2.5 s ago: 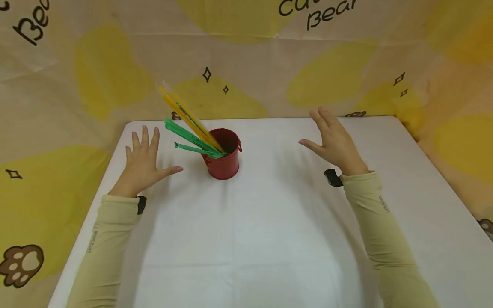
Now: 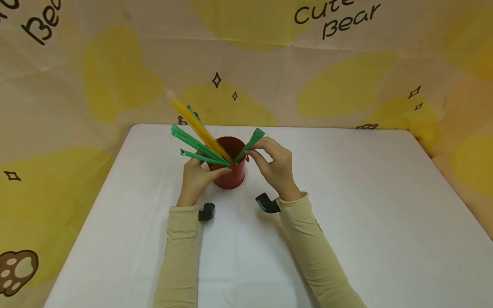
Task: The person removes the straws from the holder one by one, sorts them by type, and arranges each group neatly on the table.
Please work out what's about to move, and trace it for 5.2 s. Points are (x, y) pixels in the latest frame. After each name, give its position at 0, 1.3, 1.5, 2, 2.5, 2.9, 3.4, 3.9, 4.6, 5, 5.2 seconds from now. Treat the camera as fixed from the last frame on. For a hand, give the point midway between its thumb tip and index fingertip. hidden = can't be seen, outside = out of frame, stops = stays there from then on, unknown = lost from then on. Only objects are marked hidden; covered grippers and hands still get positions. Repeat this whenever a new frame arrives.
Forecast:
green paper-wrapped straw: (248, 147) (285, 126) (290, 126) (280, 133) (267, 157) (263, 173) (260, 182) stops
right hand: (244, 150) (284, 131) (287, 130) (279, 133) (266, 148) (261, 163) (257, 169) stops

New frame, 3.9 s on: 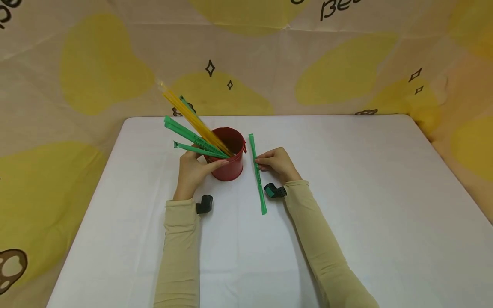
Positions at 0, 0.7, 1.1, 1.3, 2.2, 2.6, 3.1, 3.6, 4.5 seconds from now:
right hand: (253, 161) (254, 160) (256, 161) (256, 161) (256, 153) (252, 145) (236, 147) (216, 147) (201, 152)

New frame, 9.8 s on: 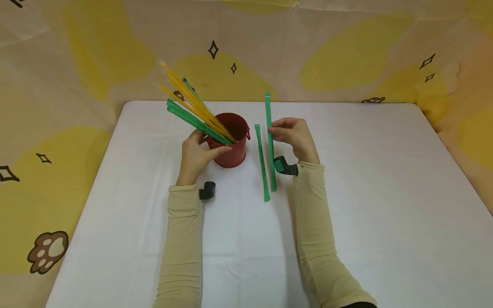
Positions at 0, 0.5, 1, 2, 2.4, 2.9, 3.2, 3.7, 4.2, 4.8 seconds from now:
green paper-wrapped straw: (270, 142) (268, 154) (267, 161) stops
right hand: (267, 128) (264, 140) (263, 146) (264, 147) (263, 147) (265, 148) (264, 147) (263, 139) (260, 128) (255, 126)

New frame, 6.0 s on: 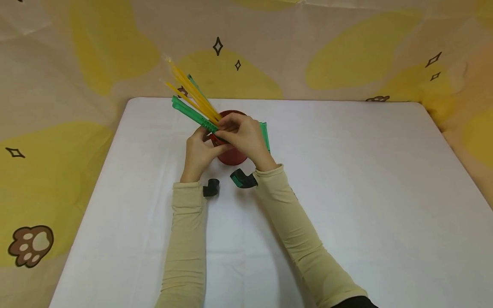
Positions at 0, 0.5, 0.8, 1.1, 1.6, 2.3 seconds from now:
green paper-wrapped straw: (203, 123) (203, 124) (205, 128) (206, 126) (209, 118) (224, 110)
right hand: (214, 130) (212, 136) (214, 137) (214, 136) (216, 132) (224, 124)

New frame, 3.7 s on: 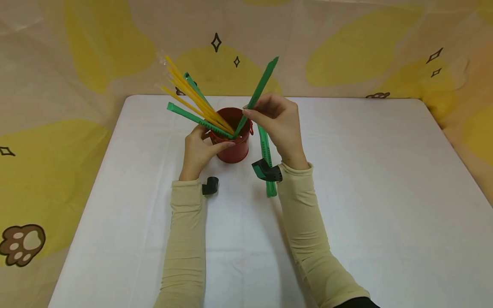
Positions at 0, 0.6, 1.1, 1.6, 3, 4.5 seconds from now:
green paper-wrapped straw: (256, 97) (274, 91) (285, 87) (290, 84) (288, 91) (287, 114)
right hand: (245, 110) (260, 104) (269, 102) (275, 100) (279, 103) (283, 118)

